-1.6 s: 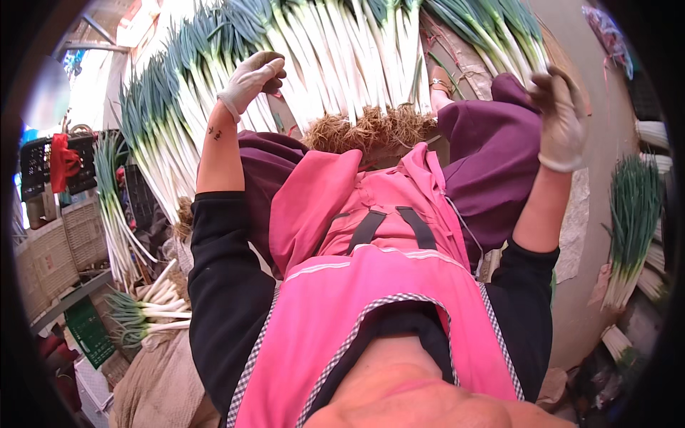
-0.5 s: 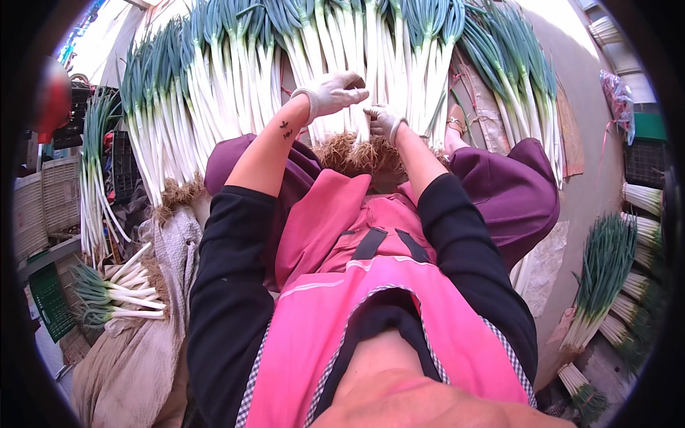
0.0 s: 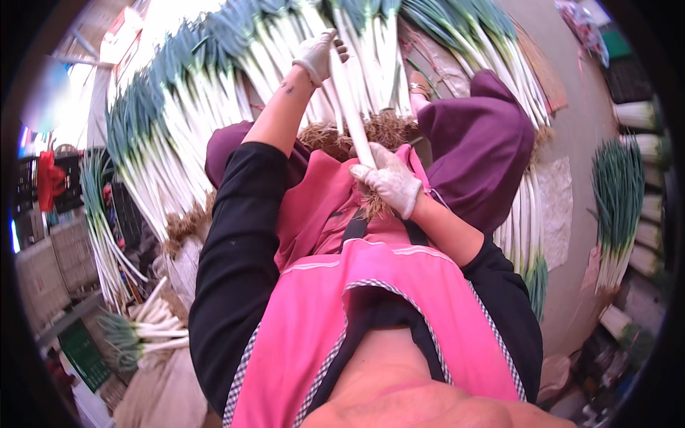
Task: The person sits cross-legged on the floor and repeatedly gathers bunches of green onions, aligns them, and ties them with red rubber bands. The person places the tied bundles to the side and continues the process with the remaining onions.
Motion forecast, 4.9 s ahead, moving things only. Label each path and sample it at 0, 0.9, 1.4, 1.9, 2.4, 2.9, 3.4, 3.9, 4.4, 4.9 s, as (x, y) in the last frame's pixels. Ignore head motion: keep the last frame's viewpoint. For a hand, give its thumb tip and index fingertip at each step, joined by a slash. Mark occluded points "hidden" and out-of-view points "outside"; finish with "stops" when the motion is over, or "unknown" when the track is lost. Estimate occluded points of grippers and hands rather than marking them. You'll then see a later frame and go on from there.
green onion: (338, 73) (571, 233) (537, 234) hidden hidden hidden hidden hidden hidden hidden
green onion: hidden hidden hidden hidden (364, 62) (331, 77) (296, 114) (115, 183) (157, 199) hidden
left hand: (333, 27)/(341, 36) (467, 83)/(464, 74) (301, 58)/(301, 57) (269, 80)/(269, 76) (280, 85)/(280, 81) (344, 53)/(349, 60) (275, 202)/(286, 197) (172, 228)/(175, 217) (183, 230)/(181, 229) (167, 108)/(177, 100)
right hand: (353, 165)/(355, 156) (591, 253)/(588, 247) (548, 167)/(546, 165) (378, 62)/(381, 61) (357, 104)/(367, 98) (338, 118)/(331, 128) (314, 60)/(307, 67) (161, 172)/(163, 155) (351, 109)/(352, 108) (314, 113)/(318, 101)

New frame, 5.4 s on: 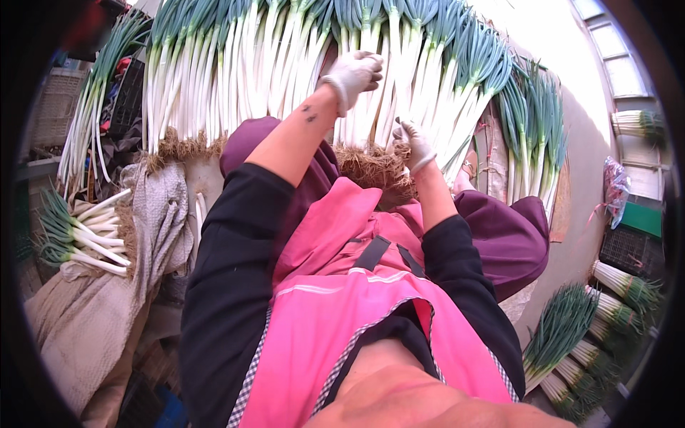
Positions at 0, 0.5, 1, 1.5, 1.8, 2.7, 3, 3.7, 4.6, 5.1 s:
green onion: (405, 86) (424, 95) (316, 7) (159, 106) hidden hidden hidden hidden hidden hidden
green onion: hidden hidden hidden hidden hidden (401, 92) (436, 121) (533, 193) hidden hidden
left hand: (382, 58)/(380, 60) (430, 53)/(430, 64) (307, 26)/(310, 27) (178, 166)/(170, 171) (201, 158)/(203, 155) (404, 65)/(402, 78) (455, 90)/(444, 87) (376, 69)/(377, 70) (357, 28)/(366, 33) (411, 68)/(405, 78)
right hand: (401, 123)/(397, 122) (404, 219)/(404, 203) (375, 199)/(373, 170) (408, 175)/(405, 171) (395, 162)/(392, 159) (418, 150)/(400, 151) (415, 220)/(421, 209) (530, 224)/(526, 221) (426, 112)/(441, 105) (431, 127)/(416, 126)

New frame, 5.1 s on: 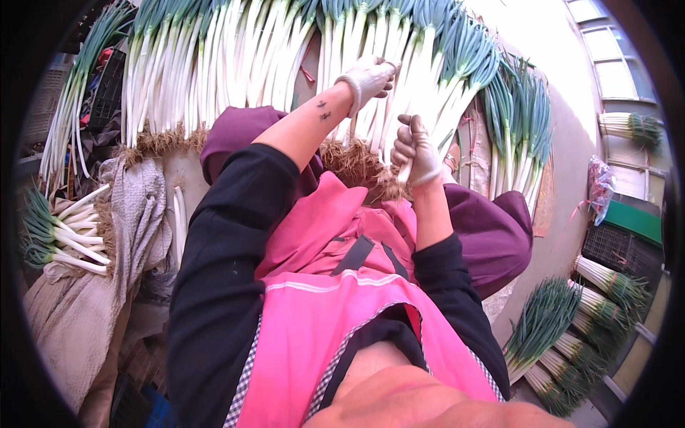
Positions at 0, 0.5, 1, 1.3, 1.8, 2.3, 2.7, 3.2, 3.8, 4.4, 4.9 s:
green onion: (420, 96) (430, 98) (369, 40) (164, 32) (131, 107) hidden hidden hidden hidden hidden hidden
curved green onion: hidden hidden hidden hidden hidden (165, 77) (161, 75) (246, 36) (287, 45) (544, 148) hidden
left hand: (399, 59)/(393, 69) (449, 71)/(443, 78) (387, 63)/(364, 24) (172, 18)/(174, 6) (124, 132)/(120, 136) (160, 101)/(155, 99) (164, 92)/(160, 92) (258, 47)/(265, 46) (271, 21)/(275, 24) (518, 74)/(517, 40) (413, 73)/(409, 68)
right hand: (417, 120)/(400, 119) (408, 181)/(401, 176) (359, 198)/(360, 177) (373, 170)/(372, 163) (382, 172)/(381, 169) (391, 171)/(392, 171) (384, 160)/(386, 159) (276, 77)/(282, 72) (340, 119)/(339, 120) (505, 211)/(499, 200) (508, 223)/(506, 224)

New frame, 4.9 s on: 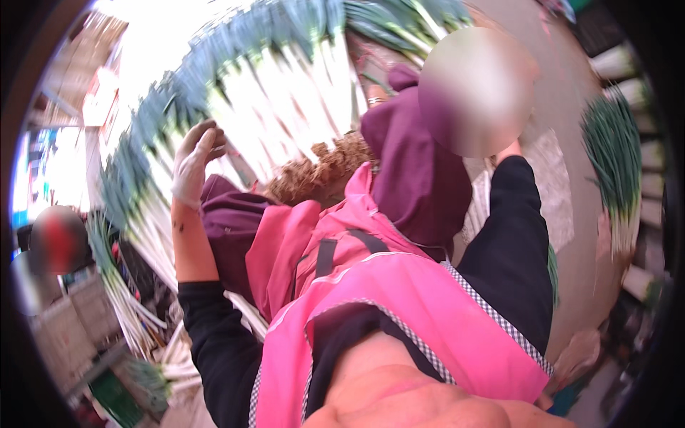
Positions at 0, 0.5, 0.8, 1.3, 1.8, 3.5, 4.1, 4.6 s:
green onion: hidden hidden hidden (269, 143) (252, 142) (162, 252) (503, 180) (506, 226)
left hand: (207, 130)/(215, 121) (193, 130)/(202, 122) (177, 136)/(188, 126) (251, 105)/(258, 107) (218, 93)/(223, 96) (200, 296)/(209, 294) (335, 174)/(338, 158) (262, 141)/(263, 141)
right hand: (478, 96)/(481, 98) (363, 22)/(362, 21) (310, 137)/(312, 125) (272, 164)/(273, 154) (309, 197)/(310, 196) (348, 168)/(342, 148) (556, 209)/(542, 201) (517, 235)/(510, 228)

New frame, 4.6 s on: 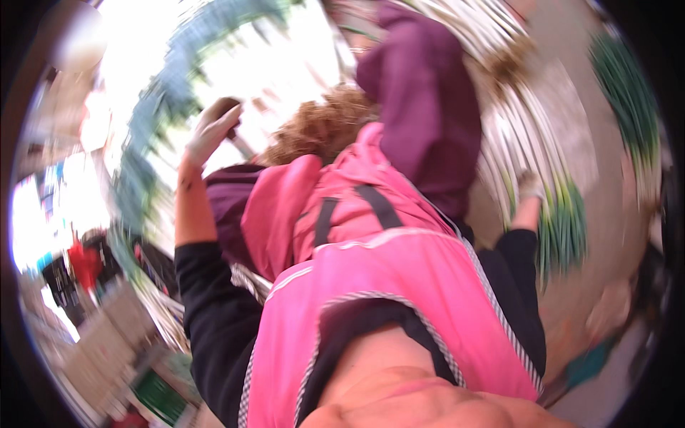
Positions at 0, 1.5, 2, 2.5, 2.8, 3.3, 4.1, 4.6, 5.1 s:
green onion: hidden (247, 64) (243, 93) (214, 110) (208, 113) (207, 116) (137, 227) (187, 187) (182, 191)
left hand: (237, 108)/(241, 108) (240, 85)/(245, 85) (230, 59)/(236, 69) (191, 86)/(202, 86) (184, 94)/(194, 94) (170, 105)/(180, 104) (104, 227)/(109, 207) (200, 186)/(191, 192) (223, 195)/(206, 197)
right hand: (537, 169)/(528, 163) (262, 92)/(261, 88) (292, 154)/(290, 146) (241, 135)/(253, 134) (273, 137)/(280, 125) (276, 102)/(278, 107) (284, 111)/(288, 117) (313, 117)/(311, 116) (309, 125)/(312, 111)

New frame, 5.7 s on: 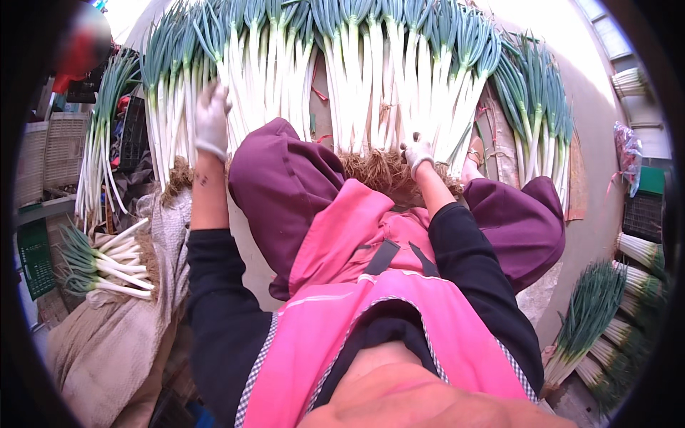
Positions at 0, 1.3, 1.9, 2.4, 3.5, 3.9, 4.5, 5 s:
thick green onion: (410, 107) (413, 98) (510, 105) (554, 183) hidden hidden hidden hidden
green onion: hidden hidden hidden hidden (444, 111) (436, 125) (429, 112) (451, 103)
left hand: (226, 89)/(221, 86) (416, 59)/(408, 57) (526, 54)/(510, 44) (459, 81)/(450, 69) (401, 62)/(402, 66) (451, 88)/(450, 102) (428, 45)/(426, 57) (456, 40)/(461, 50)
right hand: (404, 139)/(409, 134) (437, 221)/(430, 213) (463, 243)/(466, 218) (556, 234)/(555, 231) (434, 132)/(434, 129) (421, 184)/(418, 176) (437, 232)/(442, 218) (434, 240)/(427, 224)

